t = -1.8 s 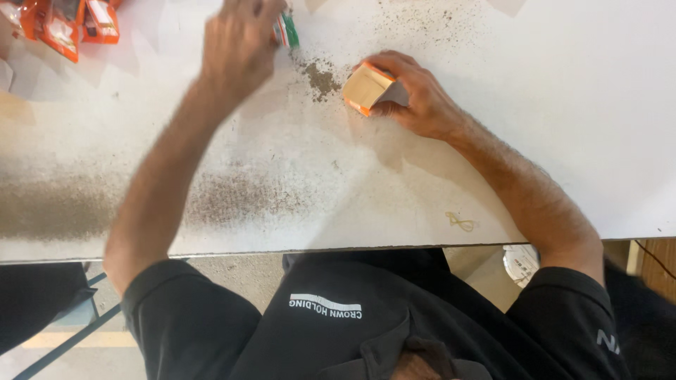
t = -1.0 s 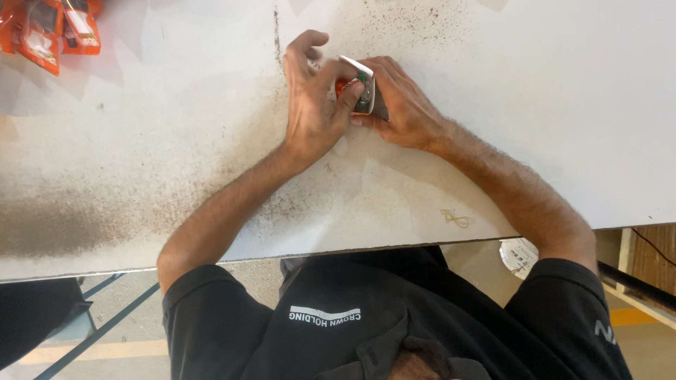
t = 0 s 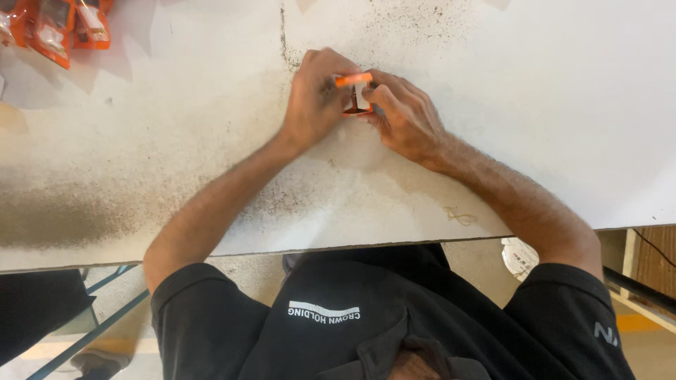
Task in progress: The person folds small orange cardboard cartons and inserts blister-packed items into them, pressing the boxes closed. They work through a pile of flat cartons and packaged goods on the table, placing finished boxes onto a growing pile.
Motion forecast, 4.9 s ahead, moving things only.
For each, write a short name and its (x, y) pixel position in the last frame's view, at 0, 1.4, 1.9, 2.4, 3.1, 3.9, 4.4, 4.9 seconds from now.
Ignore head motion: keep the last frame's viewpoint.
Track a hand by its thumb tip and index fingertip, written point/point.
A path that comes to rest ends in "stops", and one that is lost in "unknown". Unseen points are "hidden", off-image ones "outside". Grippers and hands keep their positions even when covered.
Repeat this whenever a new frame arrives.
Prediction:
small orange carton: (355, 94) outside stops
small orange carton: hidden hidden (386, 72) (367, 91) (362, 99) (352, 99) (349, 102) (354, 103)
right hand: (362, 116)/(374, 97) (388, 64)/(420, 11) (356, 104)/(389, 35) (359, 114)/(361, 64) (364, 121)/(366, 82) (352, 135)/(369, 77) (358, 127)/(362, 112) (356, 122)/(373, 92)

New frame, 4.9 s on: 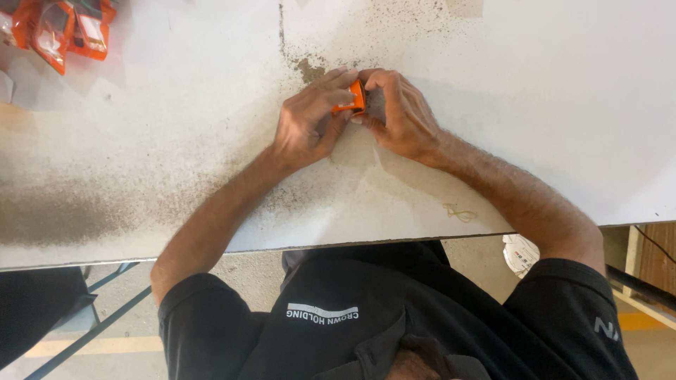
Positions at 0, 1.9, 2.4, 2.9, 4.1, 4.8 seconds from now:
small orange carton: (353, 98) (662, 3) stops
small orange carton: hidden hidden (423, 59) (401, 93) (375, 117) (373, 116)
orange and green plastic packet: hidden hidden (353, 34) (330, 66) (364, 120) (371, 126)
left hand: (350, 108)/(351, 93) (364, 81)/(353, 22) (326, 40)/(330, 25) (329, 84)/(340, 57) (372, 145)/(372, 122) (358, 139)/(355, 110)

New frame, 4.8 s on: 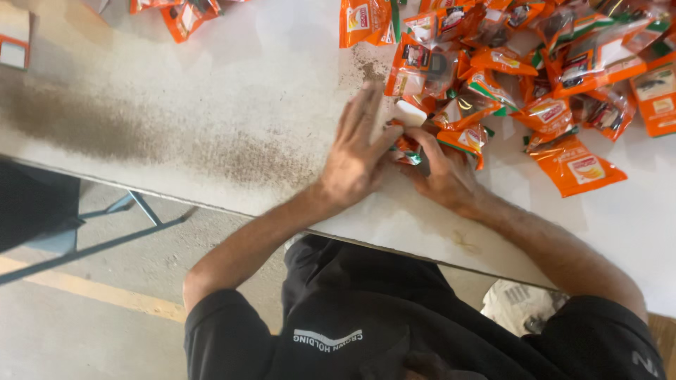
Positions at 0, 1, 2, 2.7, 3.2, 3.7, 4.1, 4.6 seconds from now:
small orange carton: (410, 137) (401, 123) (423, 141) (586, 191) (644, 246) stops
orange and green plastic packet: (404, 146) (391, 138) hidden hidden hidden hidden hidden hidden
small orange carton: hidden hidden hidden hidden (447, 155) (416, 179) (407, 183) (400, 186)
orange and green plastic packet: hidden hidden hidden hidden hidden (384, 80) (402, 188) (398, 187)
left hand: (388, 154)/(395, 127) (382, 153)/(404, 125) (392, 167)/(386, 148) unknown
right hand: (401, 167)/(409, 130) (405, 161)/(405, 133) (396, 155)/(416, 130) (528, 200)/(587, 183) (407, 198)/(451, 162) (404, 195)/(430, 168) (399, 208)/(409, 173) (391, 204)/(411, 174)

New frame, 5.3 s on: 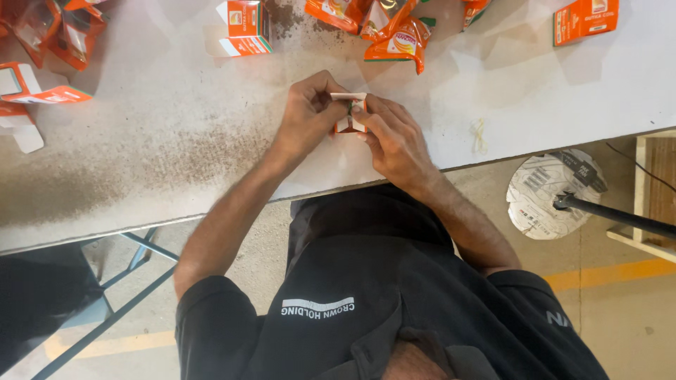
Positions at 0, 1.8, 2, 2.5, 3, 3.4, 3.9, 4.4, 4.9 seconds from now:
small orange carton: (350, 113) (558, 15) stops
small orange carton: (246, 28) (367, 103) (378, 102) (366, 125) (370, 119) (365, 122) (353, 122) (358, 127) (360, 131)
orange and green plastic packet: hidden hidden (328, 17) (285, 93) (357, 131) (356, 121) (349, 125) hidden hidden
right hand: (364, 135)/(357, 110) (369, 128)/(381, 84) (373, 124)/(390, 82) (364, 143)/(372, 104) (364, 147)/(368, 107) (360, 148)/(372, 100) (366, 143)/(359, 114) (366, 137)/(378, 115) (362, 146)/(367, 110)

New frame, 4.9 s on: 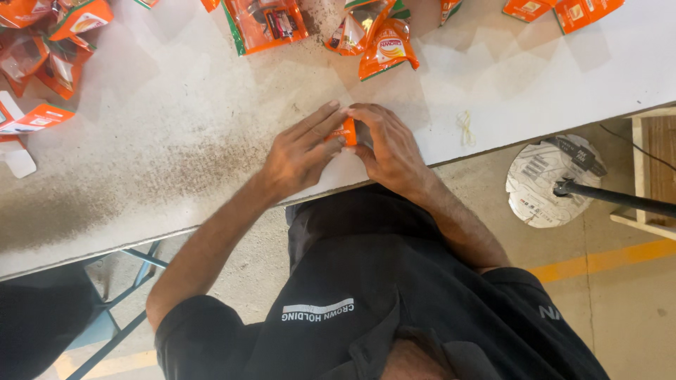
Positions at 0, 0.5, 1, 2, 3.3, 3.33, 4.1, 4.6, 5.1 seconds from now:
small orange carton: (348, 132) (403, 103) (557, 26) stops
small orange carton: hidden hidden (323, 14) (372, 121) (342, 112) (340, 112) (351, 121) (357, 124) (517, 27)
orange and green plastic packet: (387, 51) (387, 51) (387, 51) (322, 112) (336, 115) (335, 114) hidden hidden hidden
small orange carton: hidden hidden hidden hidden hidden hidden (332, 52) (332, 52) (398, 85)
left hand: (341, 148)/(339, 144) (311, 73)/(322, 53) (332, 40)/outside (335, 133)/(318, 133) (352, 109)/(350, 98) (348, 113)/(350, 100) (347, 145)/(346, 119) (353, 155)/(342, 140) (372, 97)/(383, 62)
right hand: (352, 147)/(353, 110) (408, 117)/(409, 81) (397, 129)/(464, 72) (363, 142)/(371, 102) (359, 138)/(357, 105) (361, 137)/(356, 104) (358, 132)/(371, 111) (359, 140)/(362, 102) (392, 103)/(409, 54)

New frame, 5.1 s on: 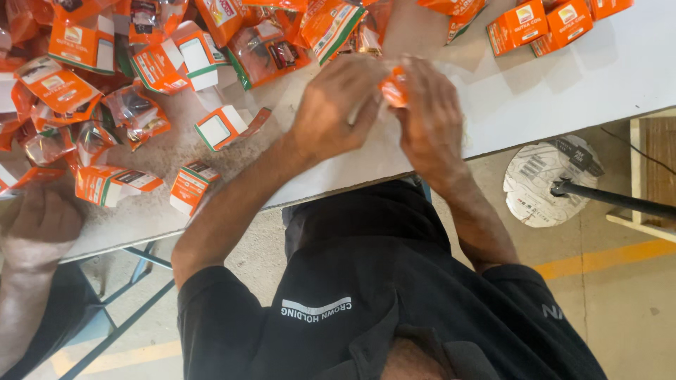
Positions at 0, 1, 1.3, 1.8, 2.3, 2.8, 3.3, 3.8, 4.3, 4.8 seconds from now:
small orange carton: (395, 88) (361, 111) (360, 105) (356, 113) (358, 105) (353, 110) (360, 124) (364, 122) (362, 113) (470, 59)
small orange carton: (224, 127) (224, 127) (224, 127) (224, 127) (224, 127) (224, 127) (224, 127) (224, 127) (224, 127) (309, 117)
left hand: (370, 100)/(380, 66) (362, 146)/(364, 115) (377, 132)/(365, 104) (355, 107)/(347, 98) (354, 101)/(342, 92) (357, 110)/(350, 103) (358, 154)/(355, 122) (355, 142)/(355, 129) (346, 150)/(352, 122) (314, 141)/(317, 127)
right hand: (390, 105)/(406, 58) (373, 137)/(374, 101) (369, 135)/(375, 95) (362, 136)/(375, 94) (357, 142)/(368, 100) (354, 133)/(359, 99) (355, 133)/(382, 115) (358, 129)/(378, 113) (368, 129)/(370, 124) (363, 154)/(393, 90)

